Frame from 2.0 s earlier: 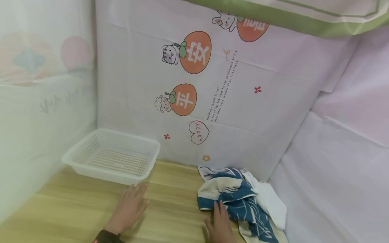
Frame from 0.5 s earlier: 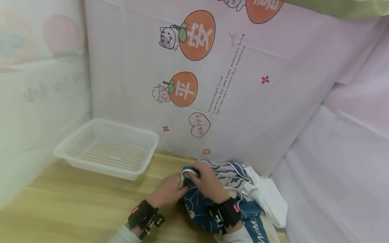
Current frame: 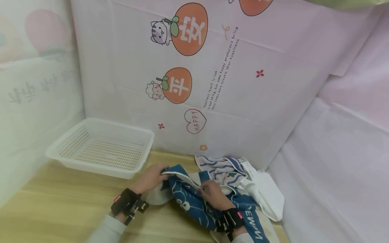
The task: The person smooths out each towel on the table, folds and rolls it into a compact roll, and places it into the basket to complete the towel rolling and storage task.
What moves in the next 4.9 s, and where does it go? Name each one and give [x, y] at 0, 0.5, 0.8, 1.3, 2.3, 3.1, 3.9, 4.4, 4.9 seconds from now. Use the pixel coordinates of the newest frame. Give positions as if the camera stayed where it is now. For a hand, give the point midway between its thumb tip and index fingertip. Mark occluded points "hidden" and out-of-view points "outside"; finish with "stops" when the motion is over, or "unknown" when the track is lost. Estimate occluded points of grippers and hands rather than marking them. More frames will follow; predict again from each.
blue and cream Doraemon towel: [202, 204] [213, 183] [209, 172] [192, 192] [192, 213] [193, 213] [198, 217] [200, 207] [201, 211]
left hand: [175, 174] [161, 132] [151, 119] [141, 199] [162, 176] [161, 182] [159, 187] [162, 183] [162, 191]
right hand: [204, 189] [232, 149] [242, 156] [243, 203] [246, 214] [247, 228] [261, 220] [264, 184] [280, 241]

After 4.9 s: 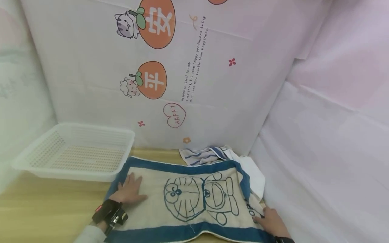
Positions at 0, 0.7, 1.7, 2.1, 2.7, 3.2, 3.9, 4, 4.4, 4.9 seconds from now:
left hand: [148, 186] [146, 189] [145, 181] [145, 166] [144, 166] [146, 160] [145, 163] [145, 162] [146, 162] [148, 160]

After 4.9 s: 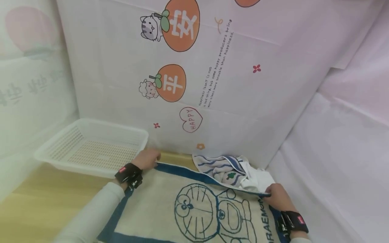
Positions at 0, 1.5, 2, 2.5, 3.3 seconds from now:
blue and cream Doraemon towel: [198, 209] [197, 222] [198, 228] [198, 226] [190, 219]
left hand: [160, 164] [126, 205] [118, 225] [141, 203] [162, 227]
right hand: [268, 198] outside unknown

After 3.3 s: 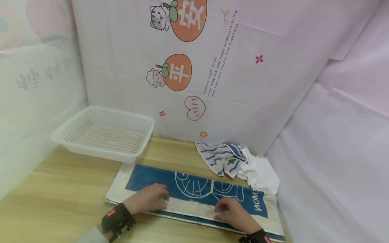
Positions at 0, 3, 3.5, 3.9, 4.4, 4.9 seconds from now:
blue and cream Doraemon towel: [194, 197] [196, 198] [196, 198] [203, 200] [196, 200] [184, 198]
left hand: [170, 203] [144, 186] [144, 185] [150, 186] [165, 184] [181, 185]

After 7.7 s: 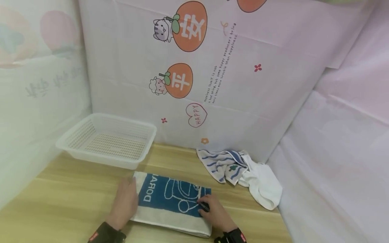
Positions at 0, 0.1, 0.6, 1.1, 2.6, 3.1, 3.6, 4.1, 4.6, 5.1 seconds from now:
blue and cream Doraemon towel: [171, 202] [170, 203] [177, 197] [177, 194] [178, 187] [178, 185] [179, 184] stops
left hand: [140, 189] [148, 191] [165, 181] [173, 189] [179, 207] [176, 212] [175, 206] [179, 207] [176, 203] [178, 197]
right hand: [201, 207] [201, 208] [204, 212] [204, 212] [184, 226] [184, 215] [187, 216] [189, 211] [187, 206] [190, 203]

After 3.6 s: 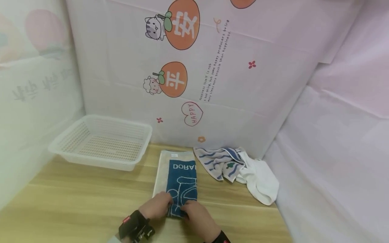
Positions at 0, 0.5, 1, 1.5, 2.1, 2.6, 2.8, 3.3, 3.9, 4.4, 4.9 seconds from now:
left hand: [173, 206] [177, 207] [174, 203] [176, 197] [173, 196] [175, 191] [176, 190] [175, 197] [178, 188] [178, 186] [180, 177]
right hand: [185, 216] [188, 210] [186, 205] [188, 202] [186, 198] [186, 198] [186, 195] [185, 196] [183, 198] [184, 186] [187, 186]

